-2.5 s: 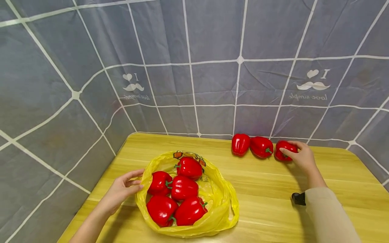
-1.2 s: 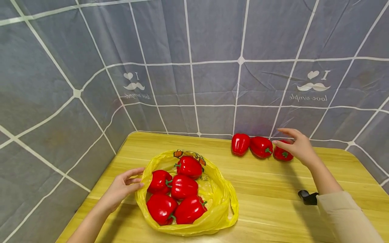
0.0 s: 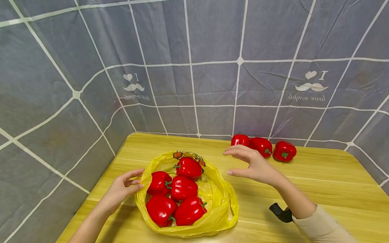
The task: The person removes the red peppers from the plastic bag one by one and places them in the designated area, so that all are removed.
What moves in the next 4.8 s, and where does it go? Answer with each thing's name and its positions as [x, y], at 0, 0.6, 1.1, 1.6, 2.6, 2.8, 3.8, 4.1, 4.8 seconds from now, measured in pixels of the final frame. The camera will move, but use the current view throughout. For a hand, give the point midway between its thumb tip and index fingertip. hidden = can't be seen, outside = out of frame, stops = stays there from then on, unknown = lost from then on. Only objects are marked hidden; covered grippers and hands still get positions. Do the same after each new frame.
red bell pepper: [190, 212] [190, 212] [190, 212] [188, 213] [189, 211] [190, 210] [193, 200] [198, 190] [210, 178]
right hand: [224, 164] [195, 191] [189, 206] [188, 211] [190, 209] [191, 208] [194, 196] [200, 187] [213, 175]

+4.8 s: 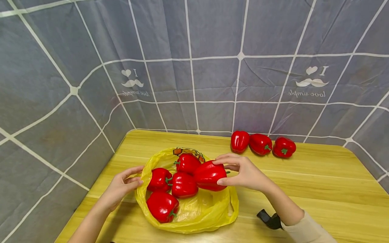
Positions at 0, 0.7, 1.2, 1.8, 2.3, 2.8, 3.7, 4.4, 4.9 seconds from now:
red bell pepper: [210, 175] [223, 172] [236, 169] [245, 170] [246, 170] [245, 167] [243, 161] stops
right hand: [214, 173] [228, 169] [240, 166] [247, 166] [248, 167] [246, 164] [244, 158] [243, 154] [230, 158]

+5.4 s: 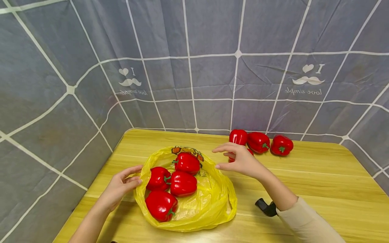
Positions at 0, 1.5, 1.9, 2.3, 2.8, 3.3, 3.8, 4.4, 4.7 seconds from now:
right hand: [213, 160] [176, 165] [172, 173] [172, 182] [173, 187] [173, 187] [174, 186] [176, 184] [177, 182]

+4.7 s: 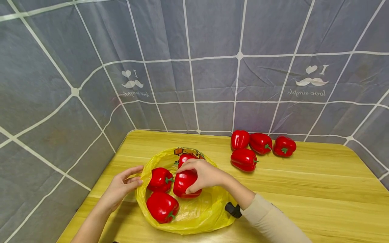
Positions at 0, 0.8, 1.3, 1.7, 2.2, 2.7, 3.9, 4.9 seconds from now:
red bell pepper: [187, 184] [204, 173] [219, 167] [232, 165] [241, 166] [253, 166] [274, 168] [274, 171]
right hand: [179, 183] [198, 169] [214, 162] [228, 160] [238, 160] [250, 160] [270, 162] [271, 166]

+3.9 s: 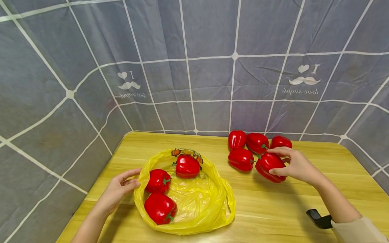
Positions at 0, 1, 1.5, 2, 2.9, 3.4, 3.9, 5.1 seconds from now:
right hand: [267, 162] [267, 165] [265, 161] [262, 156] [253, 152] [223, 164] [185, 186] [152, 213]

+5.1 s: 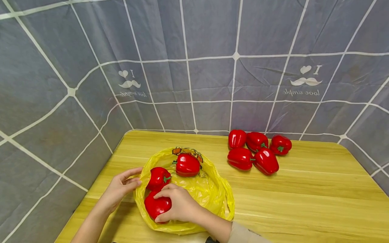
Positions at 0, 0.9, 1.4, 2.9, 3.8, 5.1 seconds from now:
red bell pepper: [159, 206] [162, 204] [167, 200] [196, 181] [217, 173] [255, 168]
right hand: [152, 211] [157, 209] [162, 203] [192, 182] [215, 174] [253, 169]

